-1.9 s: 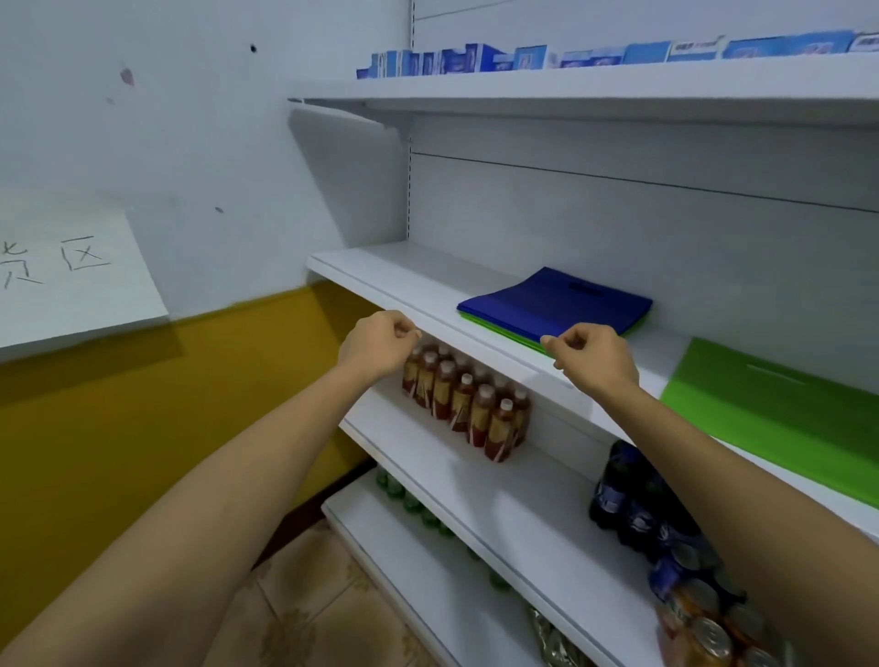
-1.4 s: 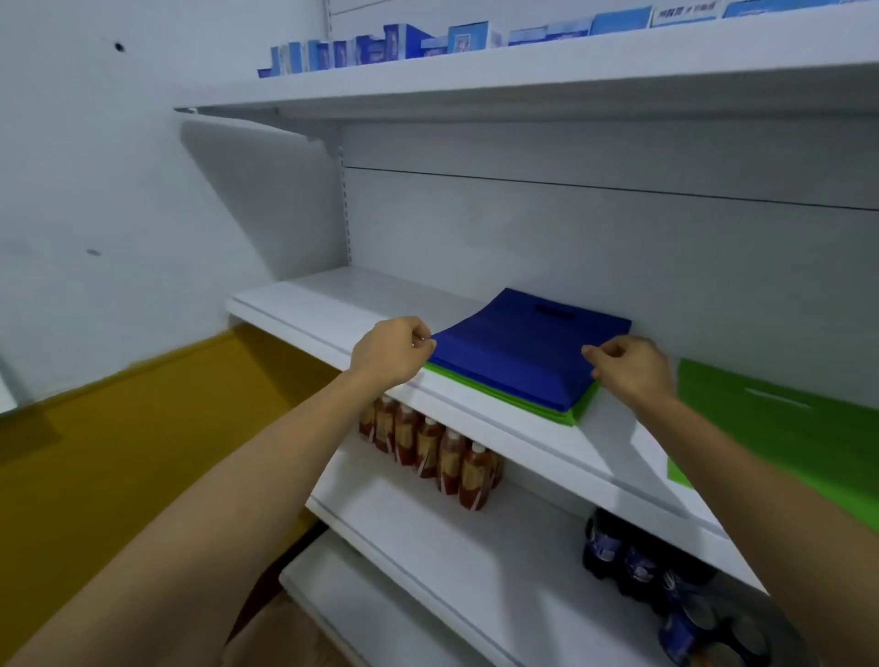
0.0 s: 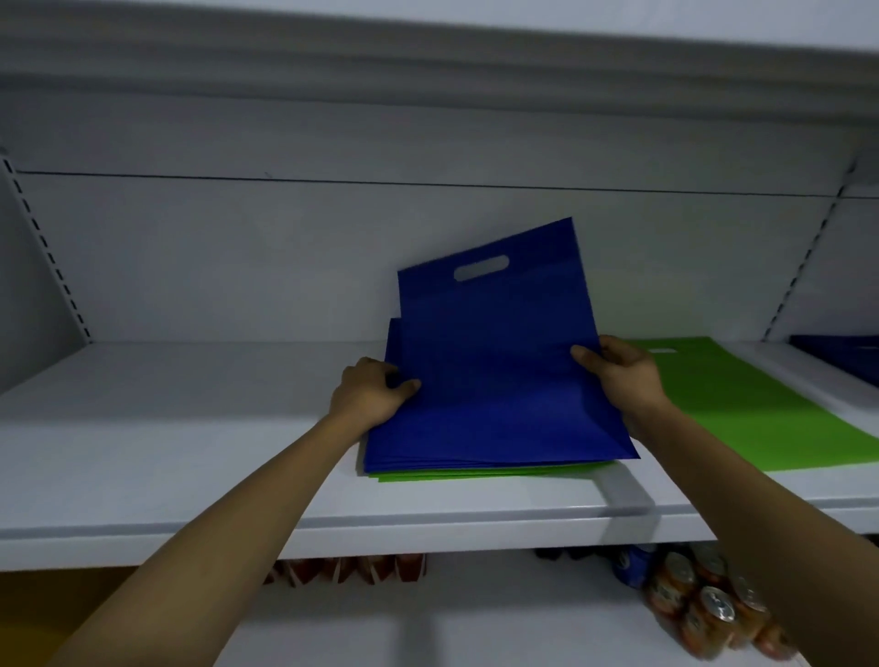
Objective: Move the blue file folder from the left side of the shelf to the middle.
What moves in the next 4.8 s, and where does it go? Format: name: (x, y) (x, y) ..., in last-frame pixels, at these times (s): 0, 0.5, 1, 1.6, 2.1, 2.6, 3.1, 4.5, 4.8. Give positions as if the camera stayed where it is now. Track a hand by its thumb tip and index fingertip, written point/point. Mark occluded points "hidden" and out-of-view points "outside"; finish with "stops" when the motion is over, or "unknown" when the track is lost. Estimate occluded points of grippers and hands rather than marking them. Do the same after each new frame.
blue flat bag with cut-out handle: (497, 358) (583, 353) outside outside outside outside outside outside outside
left hand: (420, 380)/(405, 391) (477, 334)/(475, 338) (786, 357)/(782, 368) outside outside outside outside outside/(872, 358) outside/(854, 357)
right hand: (574, 348)/(573, 343) (670, 346)/(669, 343) outside outside outside outside outside outside outside

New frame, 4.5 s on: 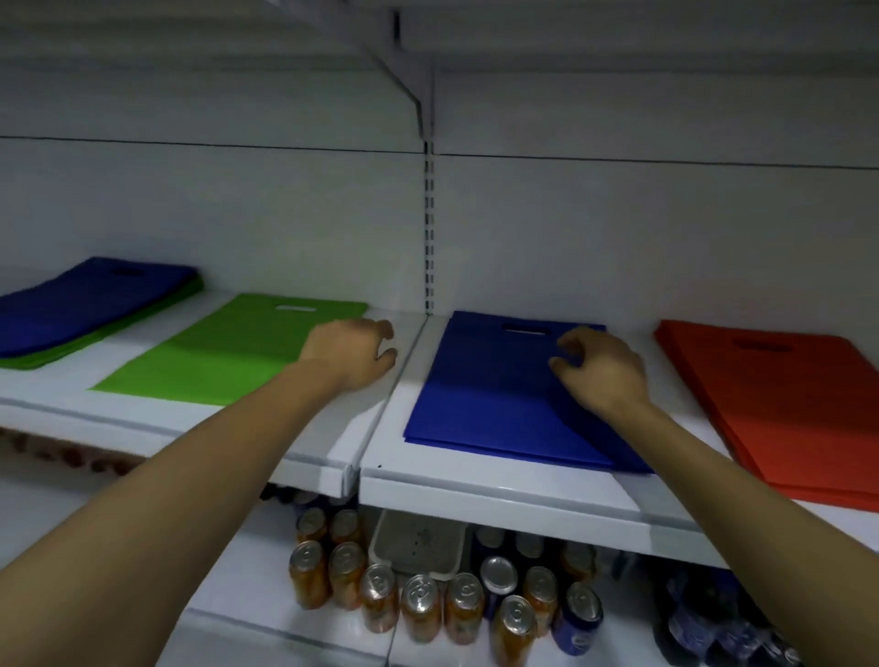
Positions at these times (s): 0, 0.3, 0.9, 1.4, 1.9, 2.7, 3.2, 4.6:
blue flat bag with cut-out handle: (80, 300) (80, 300) (80, 300) (80, 300) (80, 300) (80, 300) (73, 312) (67, 285)
left hand: (394, 343)/(390, 326) (252, 345)/(244, 305) outside outside outside (21, 297)/(25, 302) (31, 300)/(29, 303) (78, 259)/(90, 249)
right hand: (556, 356)/(562, 340) (411, 350)/(415, 326) outside outside/(3, 289) (80, 305)/(110, 290) (110, 305)/(151, 286) (117, 307)/(161, 291) (130, 260)/(133, 256)

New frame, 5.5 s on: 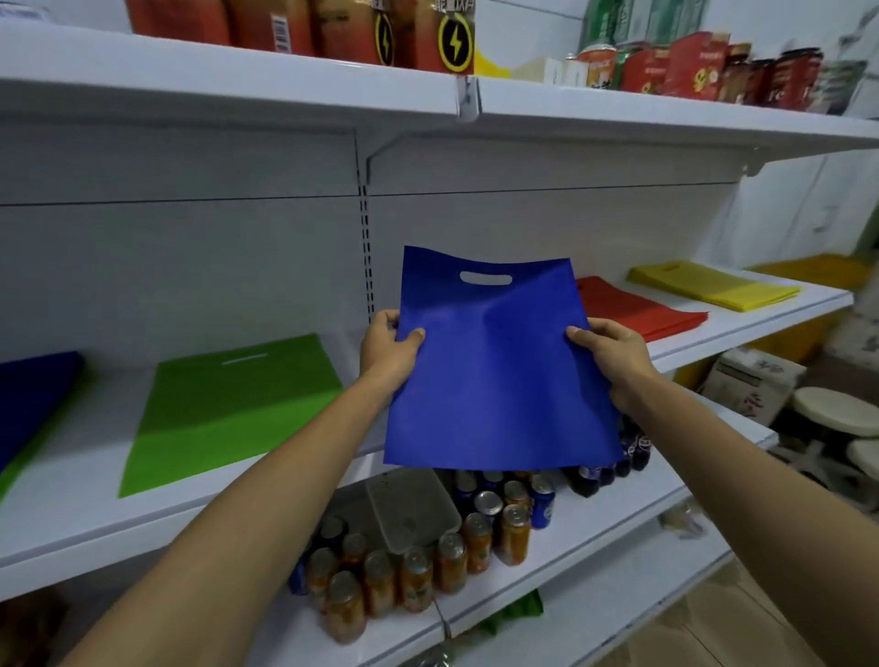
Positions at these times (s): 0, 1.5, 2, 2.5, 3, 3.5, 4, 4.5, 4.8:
blue flat bag with cut-out handle: (494, 364) (481, 351) (482, 350) (474, 342) stops
blue flat bag with cut-out handle: (27, 399) (27, 399) (27, 399) (27, 399) (27, 399) (27, 399) (27, 399) (27, 399) outside
left hand: (418, 326)/(407, 318) (437, 342)/(406, 332) (435, 341)/(428, 356) (402, 331)/(383, 308) (214, 426)/(151, 380) outside outside outside outside
right hand: (568, 326)/(569, 326) (525, 326)/(532, 328) (524, 327)/(534, 339) (492, 304)/(487, 294) (330, 366)/(308, 334) (11, 447)/outside (29, 433)/(35, 403) outside/(44, 393) outside/(56, 392)

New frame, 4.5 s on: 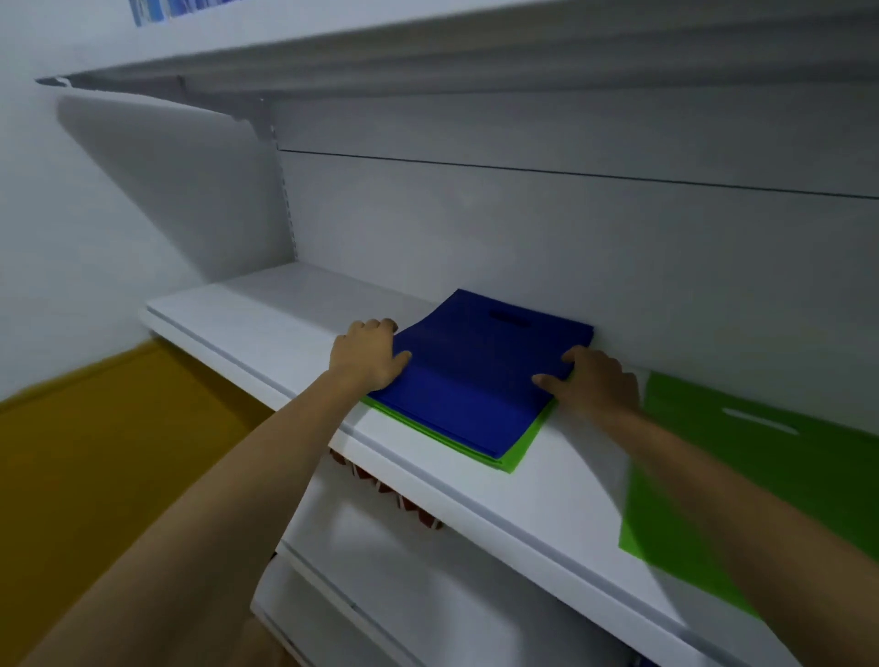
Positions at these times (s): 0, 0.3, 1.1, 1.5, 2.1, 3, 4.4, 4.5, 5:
blue flat bag with cut-out handle: (474, 366) (470, 366) (459, 317) (468, 296) (620, 327) outside outside outside outside
left hand: (411, 347)/(392, 324) (412, 339)/(386, 332) (393, 294)/(395, 300) (397, 269)/(401, 275) (528, 281)/(527, 293) outside outside outside outside
right hand: (532, 375)/(564, 359) (523, 376)/(569, 360) (508, 338)/(536, 359) (531, 309)/(532, 320) (719, 348)/(726, 356) unknown

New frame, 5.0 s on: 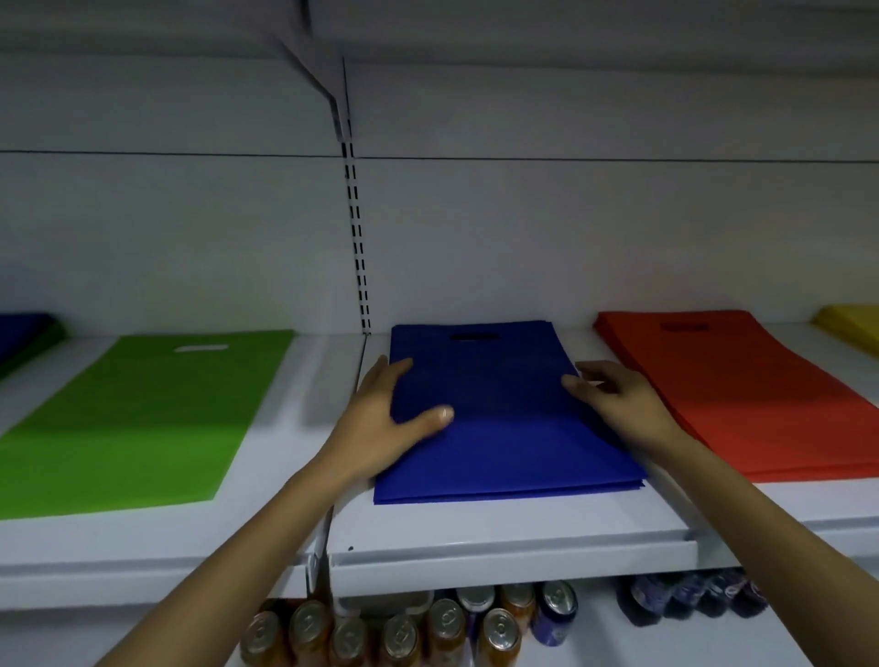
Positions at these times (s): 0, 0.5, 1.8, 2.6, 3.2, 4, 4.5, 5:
blue flat bag with cut-out handle: (492, 404) (489, 403) (445, 362) stops
blue flat bag with cut-out handle: (19, 333) (19, 333) (19, 333) (19, 333) (19, 333) (19, 333) (19, 333) (44, 399)
left hand: (448, 410)/(409, 354) (455, 496)/(412, 402) (457, 484)/(401, 415) outside outside outside outside outside
right hand: (563, 376)/(570, 365) (583, 480)/(591, 407) (577, 468)/(579, 410) (28, 430)/(12, 360) outside outside outside outside

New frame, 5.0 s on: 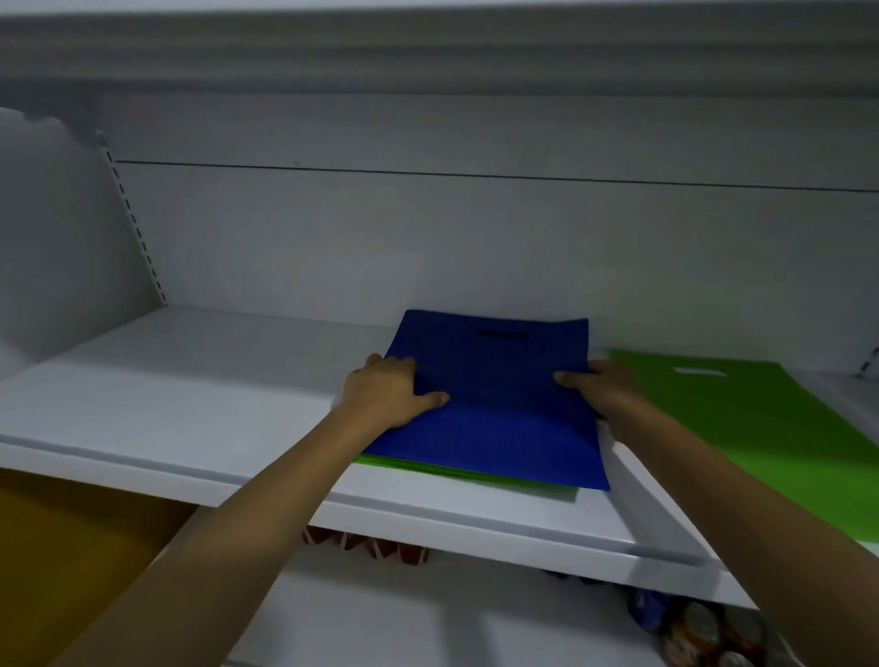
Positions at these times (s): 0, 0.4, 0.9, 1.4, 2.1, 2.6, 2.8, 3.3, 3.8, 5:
blue flat bag with cut-out handle: (492, 396) (502, 356) (629, 357) outside outside outside outside outside outside outside
left hand: (447, 389)/(412, 374) (439, 345)/(414, 323) (551, 317)/(548, 306) outside outside outside outside outside outside outside
right hand: (552, 376)/(559, 372) (581, 328)/(580, 320) (739, 371)/(738, 364) outside outside outside outside outside outside outside

